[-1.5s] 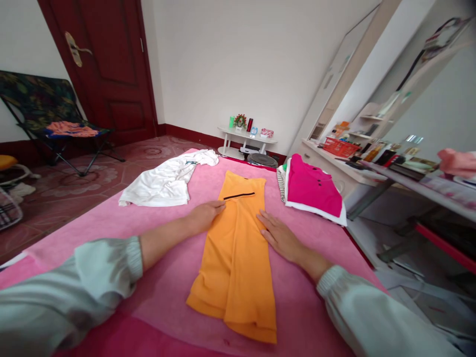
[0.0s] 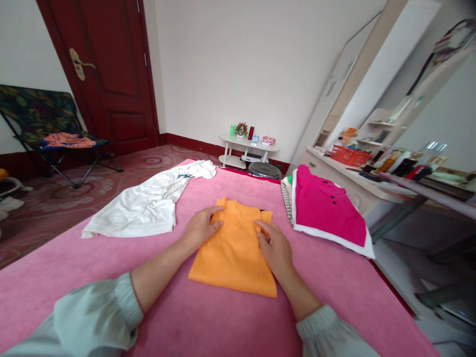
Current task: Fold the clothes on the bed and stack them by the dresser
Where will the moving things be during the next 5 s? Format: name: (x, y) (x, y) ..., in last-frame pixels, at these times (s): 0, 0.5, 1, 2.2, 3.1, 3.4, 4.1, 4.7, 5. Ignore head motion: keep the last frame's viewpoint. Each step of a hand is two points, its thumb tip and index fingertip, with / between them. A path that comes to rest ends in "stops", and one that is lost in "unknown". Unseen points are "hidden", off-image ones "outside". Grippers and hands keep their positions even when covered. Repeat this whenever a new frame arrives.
left hand: (220, 222)/(224, 209) (222, 222)/(229, 206) (251, 231)/(250, 214) (252, 231)/(246, 215) (240, 231)/(232, 217) (234, 233)/(230, 218) (232, 221)/(224, 209) (223, 251)/(209, 239) (232, 264)/(235, 247)
right hand: (261, 234)/(255, 221) (261, 228)/(260, 215) (262, 231)/(259, 218) (247, 226)/(254, 214) (252, 227)/(259, 213) (231, 234)/(242, 225) (241, 235)/(249, 223) (241, 236)/(246, 224) (248, 228)/(245, 225)

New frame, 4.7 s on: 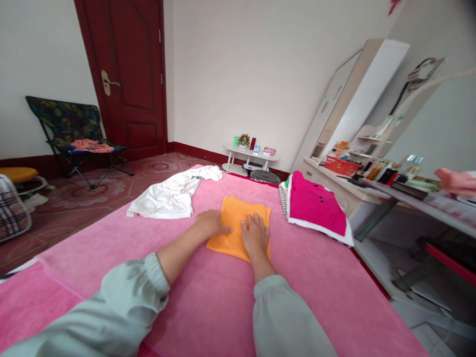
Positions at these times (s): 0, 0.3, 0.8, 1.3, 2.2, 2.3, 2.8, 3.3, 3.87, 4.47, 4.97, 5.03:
orange T-shirt with black trim: (238, 230) (246, 227) (254, 226) (258, 230) (254, 232) (254, 232) (254, 238) (257, 237) (262, 235) (273, 219) (324, 189) (323, 195)
left hand: (231, 231)/(219, 223) (238, 238)/(241, 227) (256, 257)/(266, 258) (260, 228)/(259, 224) (273, 259)/(282, 260) (260, 238)/(267, 236) (239, 229)/(244, 225) (240, 228)/(228, 230) (246, 231)/(249, 232) (243, 224)/(242, 212) (236, 223)/(233, 212) (236, 222)/(233, 211)
right hand: (245, 221)/(248, 215) (250, 215)/(248, 215) (248, 220)/(252, 214) (258, 206)/(261, 207) (290, 218)/(294, 213) (284, 214)/(285, 209) (257, 228)/(270, 220) (271, 230)/(280, 223) (269, 230)/(270, 213) (276, 211)/(274, 210) (324, 185)/(329, 184) (319, 191)/(324, 192)

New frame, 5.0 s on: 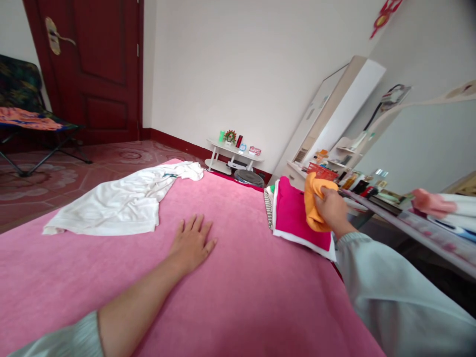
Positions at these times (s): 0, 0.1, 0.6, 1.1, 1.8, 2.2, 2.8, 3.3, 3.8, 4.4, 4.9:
orange T-shirt with black trim: (316, 202) (314, 209) (310, 219) (308, 211) (312, 220) stops
right hand: (314, 197)/(318, 196) (308, 202)/(312, 203) (323, 213)/(327, 212) (290, 201)/(295, 195) (221, 250)/(224, 229) (216, 254)/(217, 236) (219, 255)/(218, 239) stops

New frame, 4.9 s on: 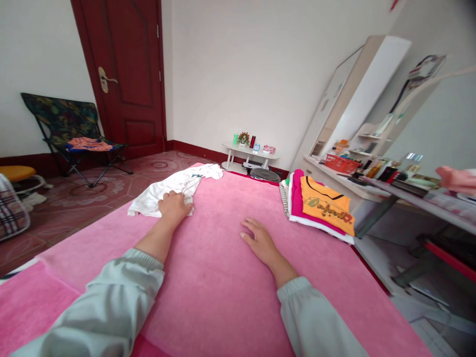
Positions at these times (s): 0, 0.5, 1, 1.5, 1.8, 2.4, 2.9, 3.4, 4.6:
white T-shirt with teal lettering: (173, 192) (174, 192) (191, 190) (233, 222) (231, 225) (248, 258) (249, 258) (268, 236) (233, 246)
left hand: (191, 203)/(183, 197) (180, 197)/(171, 193) (194, 186)/(196, 187) (226, 203)/(226, 197) (217, 204)/(213, 194) (224, 202)/(220, 196) (226, 210)/(222, 204) (197, 187)/(195, 191) (222, 199)/(218, 202)
right hand: (242, 234)/(240, 223) (242, 234)/(240, 223) (246, 229)/(245, 218) (251, 223)/(253, 211) (252, 226)/(245, 218) (258, 224)/(255, 219) (251, 227)/(249, 225) unknown

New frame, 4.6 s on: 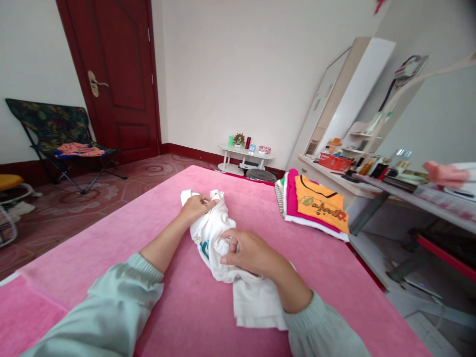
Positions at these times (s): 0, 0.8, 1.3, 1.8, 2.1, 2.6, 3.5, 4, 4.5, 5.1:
white T-shirt with teal lettering: (227, 250) (228, 240) (257, 227) (259, 242) (250, 226) (244, 247) (253, 225) (252, 266) (226, 202) (226, 203)
left hand: (217, 202)/(212, 205) (216, 188)/(216, 187) (225, 188)/(225, 188) (218, 199)/(217, 201) (239, 212)/(236, 208) (240, 225)/(238, 222) (234, 231)/(240, 197) (238, 244)/(240, 240) (206, 202)/(205, 197) (212, 215)/(214, 211)

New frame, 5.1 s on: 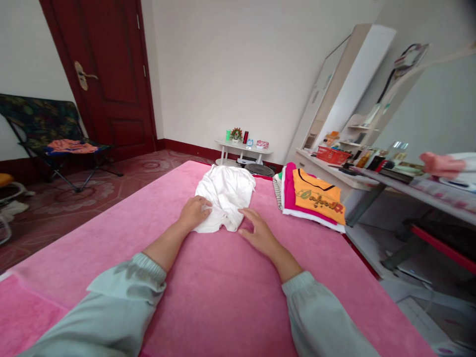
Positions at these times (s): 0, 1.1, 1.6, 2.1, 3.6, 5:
white T-shirt with teal lettering: (223, 197) (228, 197) (230, 198) (232, 180) (210, 216) (210, 216)
left hand: (209, 210)/(211, 206) (234, 225)/(238, 210) (226, 209)/(226, 208) (149, 162)/(148, 166) (311, 290)/(307, 267) outside
right hand: (241, 231)/(238, 211) (243, 219)/(244, 200) (258, 211)/(255, 210) (329, 187)/(324, 189) (243, 213)/(245, 204) (242, 213)/(244, 204)

